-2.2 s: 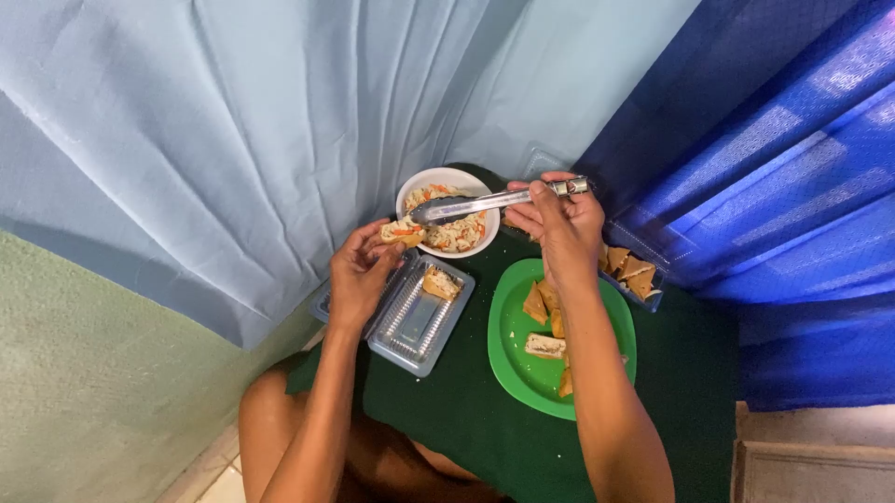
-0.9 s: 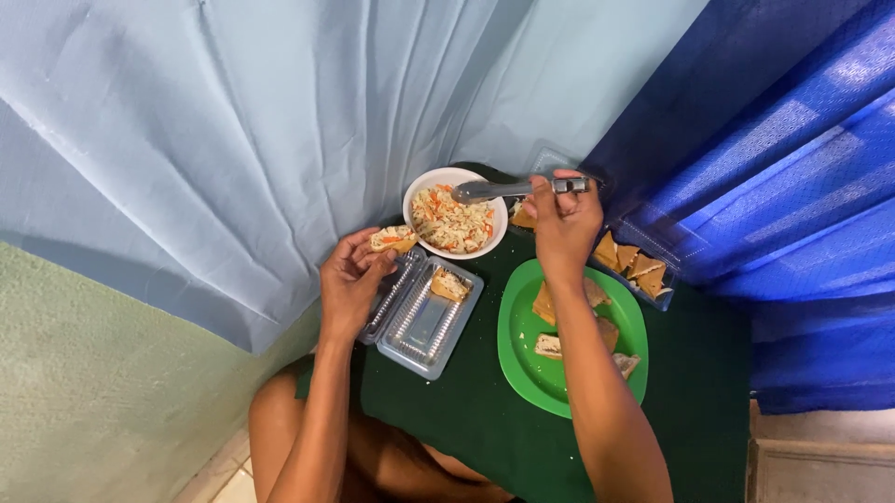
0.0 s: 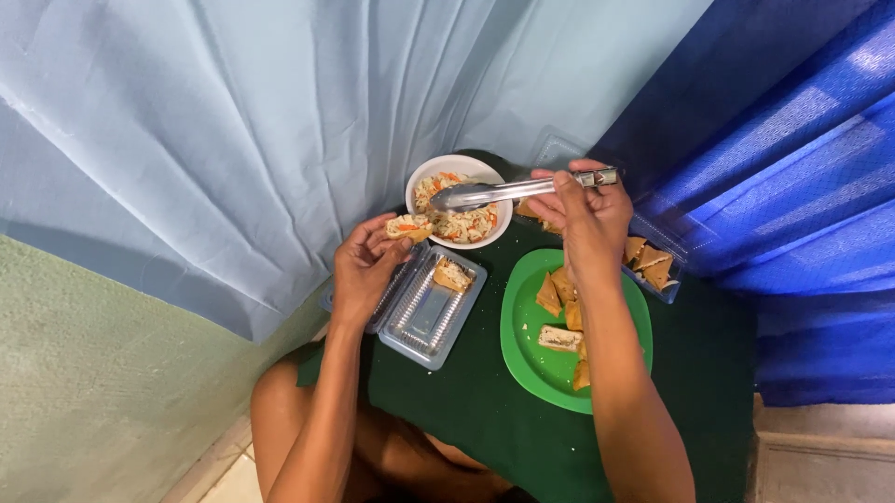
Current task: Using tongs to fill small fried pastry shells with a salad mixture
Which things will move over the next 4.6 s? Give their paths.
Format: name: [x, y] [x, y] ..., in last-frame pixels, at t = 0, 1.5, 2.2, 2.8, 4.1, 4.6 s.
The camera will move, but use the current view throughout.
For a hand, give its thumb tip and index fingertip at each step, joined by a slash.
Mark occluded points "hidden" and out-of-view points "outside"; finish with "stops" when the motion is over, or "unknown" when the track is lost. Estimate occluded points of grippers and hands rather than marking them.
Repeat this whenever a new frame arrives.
metal tongs: [520, 189] [490, 222] [489, 223] [486, 229] [485, 225] [497, 229]
fried pastry shell with salad filling: [408, 226] [436, 237] [435, 235] [434, 238] [434, 237] [442, 241]
left hand: [411, 242]/[395, 214] [434, 242]/[424, 215] [435, 244]/[421, 213] [436, 242]/[426, 216] [439, 247]/[426, 213] [444, 249]/[435, 221]
right hand: [561, 171]/[573, 164] [533, 210]/[528, 224] [531, 213]/[528, 227] [527, 221]/[523, 234] [527, 216]/[526, 230] [539, 220]/[538, 233]

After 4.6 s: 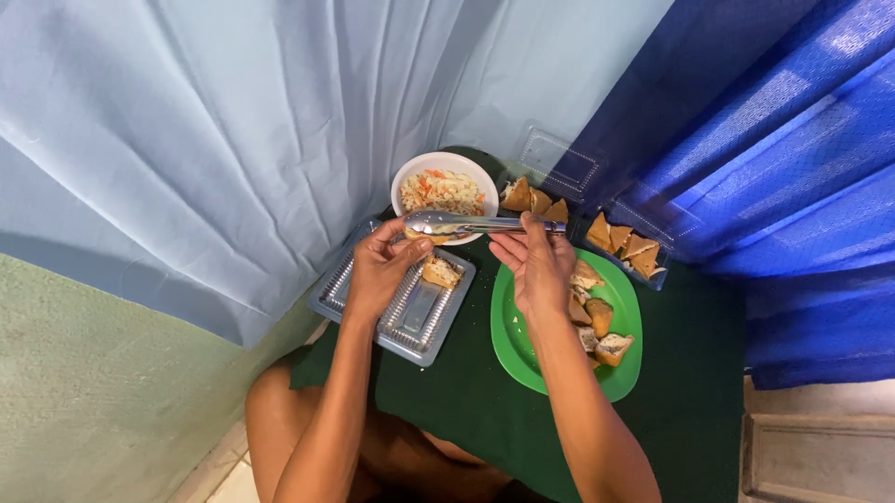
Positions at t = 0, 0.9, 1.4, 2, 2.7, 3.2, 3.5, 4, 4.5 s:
metal tongs: [482, 224] [514, 215] [534, 209] [539, 208] [507, 212] [516, 208] [508, 205] [530, 194] [528, 212]
fried pastry shell with salad filling: [428, 238] [415, 225] [404, 223] [408, 222] [418, 227] [422, 227] [426, 226] [409, 215] [404, 215]
left hand: [430, 245]/[420, 218] [419, 240]/[407, 212] [409, 234]/[396, 210] [414, 236]/[399, 209] [420, 239]/[413, 209] [424, 238]/[417, 205] [423, 239]/[417, 209] [411, 228]/[400, 199] [407, 228]/[395, 199]
right hand: [523, 213]/[523, 226] [559, 210]/[558, 220] [564, 203]/[581, 203] [579, 202]/[594, 203] [554, 201]/[568, 195] [567, 200]/[580, 197] [555, 194]/[565, 191] [563, 186]/[583, 186] [550, 202]/[572, 195]

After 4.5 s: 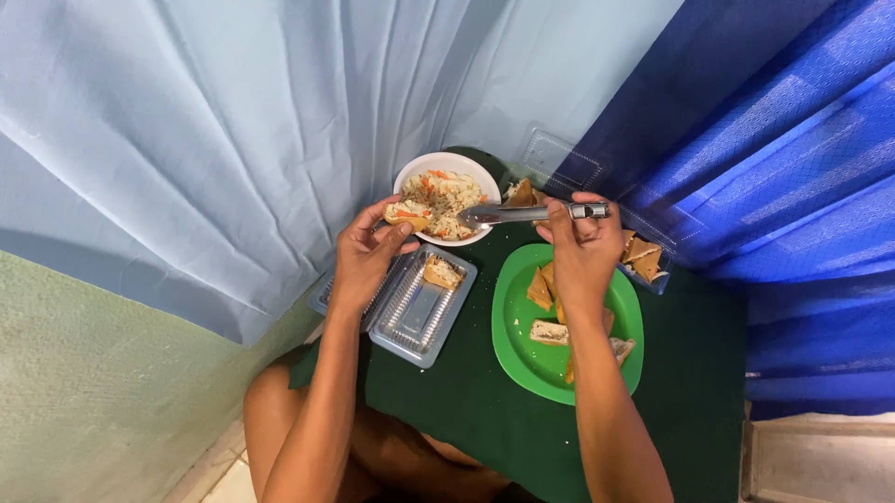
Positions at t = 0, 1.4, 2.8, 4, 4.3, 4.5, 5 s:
metal tongs: [531, 212] [536, 207] [494, 217] [503, 223] [524, 212] [501, 209] [468, 220]
fried pastry shell with salad filling: [407, 214] [405, 216] [431, 229] [416, 227] [409, 221] [407, 227] [410, 255]
left hand: [410, 226]/[398, 198] [409, 227]/[397, 198] [431, 242]/[422, 210] [418, 233]/[413, 208] [410, 233]/[400, 207] [409, 238]/[399, 210] [415, 275]/[404, 240]
right hand: [554, 203]/[576, 197] [561, 196]/[581, 193] [541, 206]/[543, 217] [546, 211]/[549, 222] [568, 206]/[569, 216] [530, 204]/[549, 208] [497, 238]/[514, 224]

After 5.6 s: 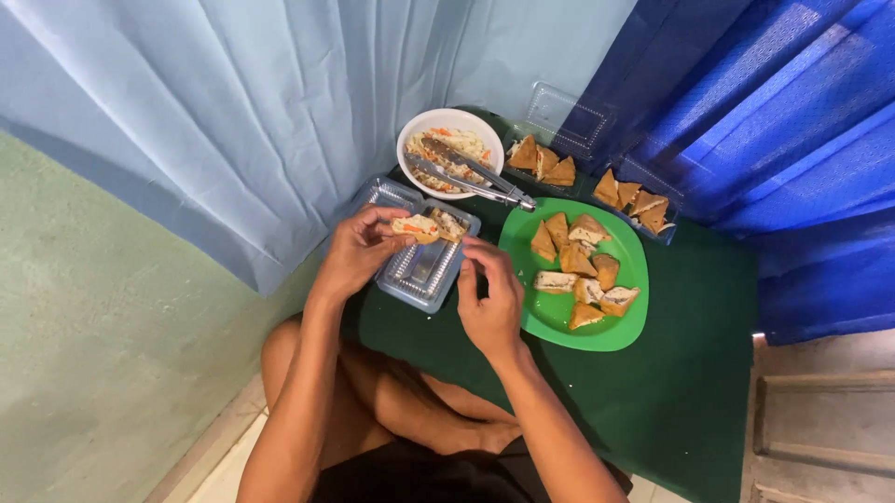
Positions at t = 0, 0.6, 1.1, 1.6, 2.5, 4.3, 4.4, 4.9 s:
fried pastry shell with salad filling: [415, 228] [427, 240] [434, 236] [434, 241] stops
left hand: [416, 245]/[410, 217] [422, 250]/[424, 225] [426, 246]/[423, 205] [425, 250]/[421, 196] [430, 253]/[428, 197] [616, 280]/[640, 241] [618, 259]/[641, 223] [566, 278]/[567, 278]
right hand: [467, 261]/[465, 252] [454, 271]/[456, 251] [452, 272]/[459, 249] [452, 273]/[459, 249] [452, 273]/[459, 250] [618, 246]/[626, 205] [613, 262]/[612, 225] [634, 225]/[627, 204]

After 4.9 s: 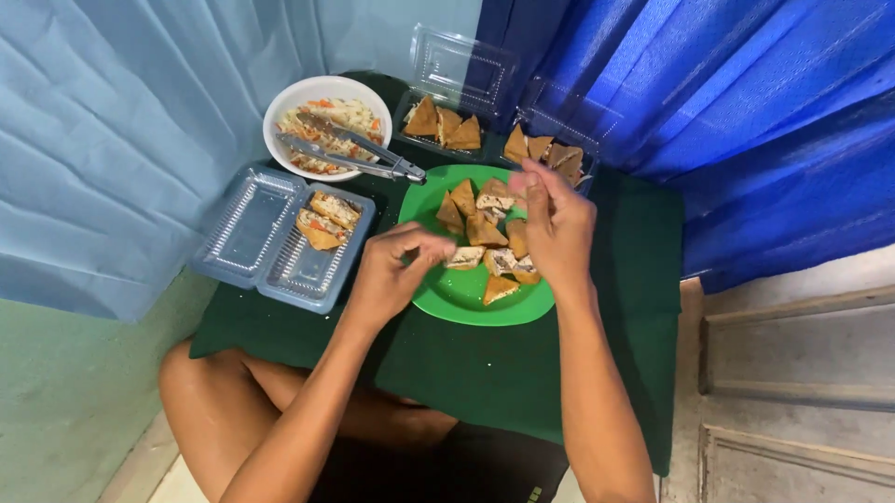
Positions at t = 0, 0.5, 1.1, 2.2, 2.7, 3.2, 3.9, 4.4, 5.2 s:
metal tongs: [355, 149] [355, 149] [355, 149] [355, 149] [355, 149] [355, 149] [340, 128] [375, 133] [359, 143]
triangular fried pastry shell: [494, 205] [494, 205] [490, 205] [456, 230] [432, 204] [343, 134] [293, 112] [329, 119] [317, 107]
left hand: [458, 250]/[459, 250] [455, 252]/[461, 238] [456, 258]/[463, 252] [434, 238]/[433, 230] [401, 207]/[406, 180] [307, 123]/[317, 105] [242, 94]/[258, 81] [282, 99]/[306, 98] [282, 72]/[309, 75]
right hand: [527, 180]/[516, 158] [533, 197]/[526, 192] [500, 214]/[495, 205] [478, 228]/[470, 217] [451, 202]/[445, 183] [344, 121]/[343, 108] [351, 145]/[363, 108] [394, 156]/[414, 131] [377, 165]/[383, 143]

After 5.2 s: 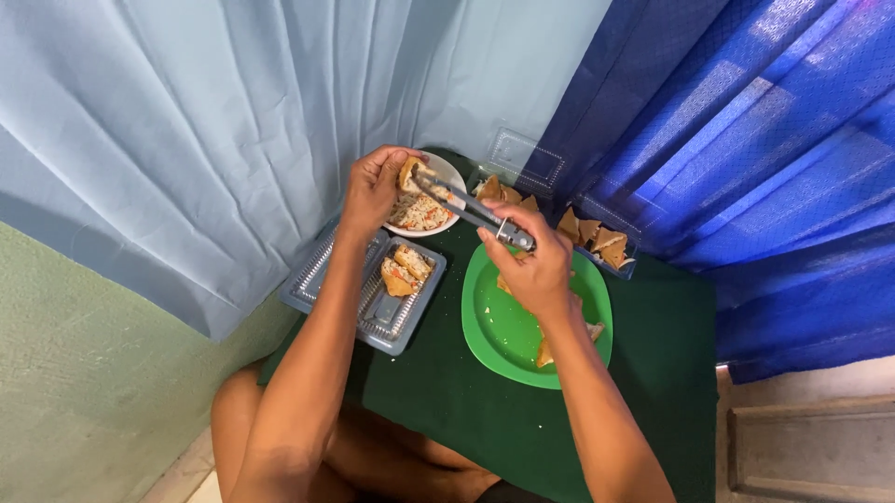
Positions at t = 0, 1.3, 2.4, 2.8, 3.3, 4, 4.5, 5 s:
metal tongs: [473, 211] [454, 238] [480, 228] [481, 225] [485, 221] [473, 231] stops
triangular fried pastry shell: [411, 175] [398, 174] [398, 180] [404, 179] [389, 174] [385, 175] [384, 182] [389, 170]
left hand: [406, 147]/[424, 152] [384, 144]/[402, 156] [376, 159]/[394, 165] [380, 158]/[400, 165] [355, 158]/[377, 161] [359, 162]/[373, 173] [358, 165]/[372, 157] [385, 177]/[372, 148]
right hand: [484, 230]/[498, 214] [463, 258]/[478, 246] [503, 248]/[529, 241] [503, 237]/[523, 236] [507, 239]/[530, 236] [483, 253]/[507, 240] stops

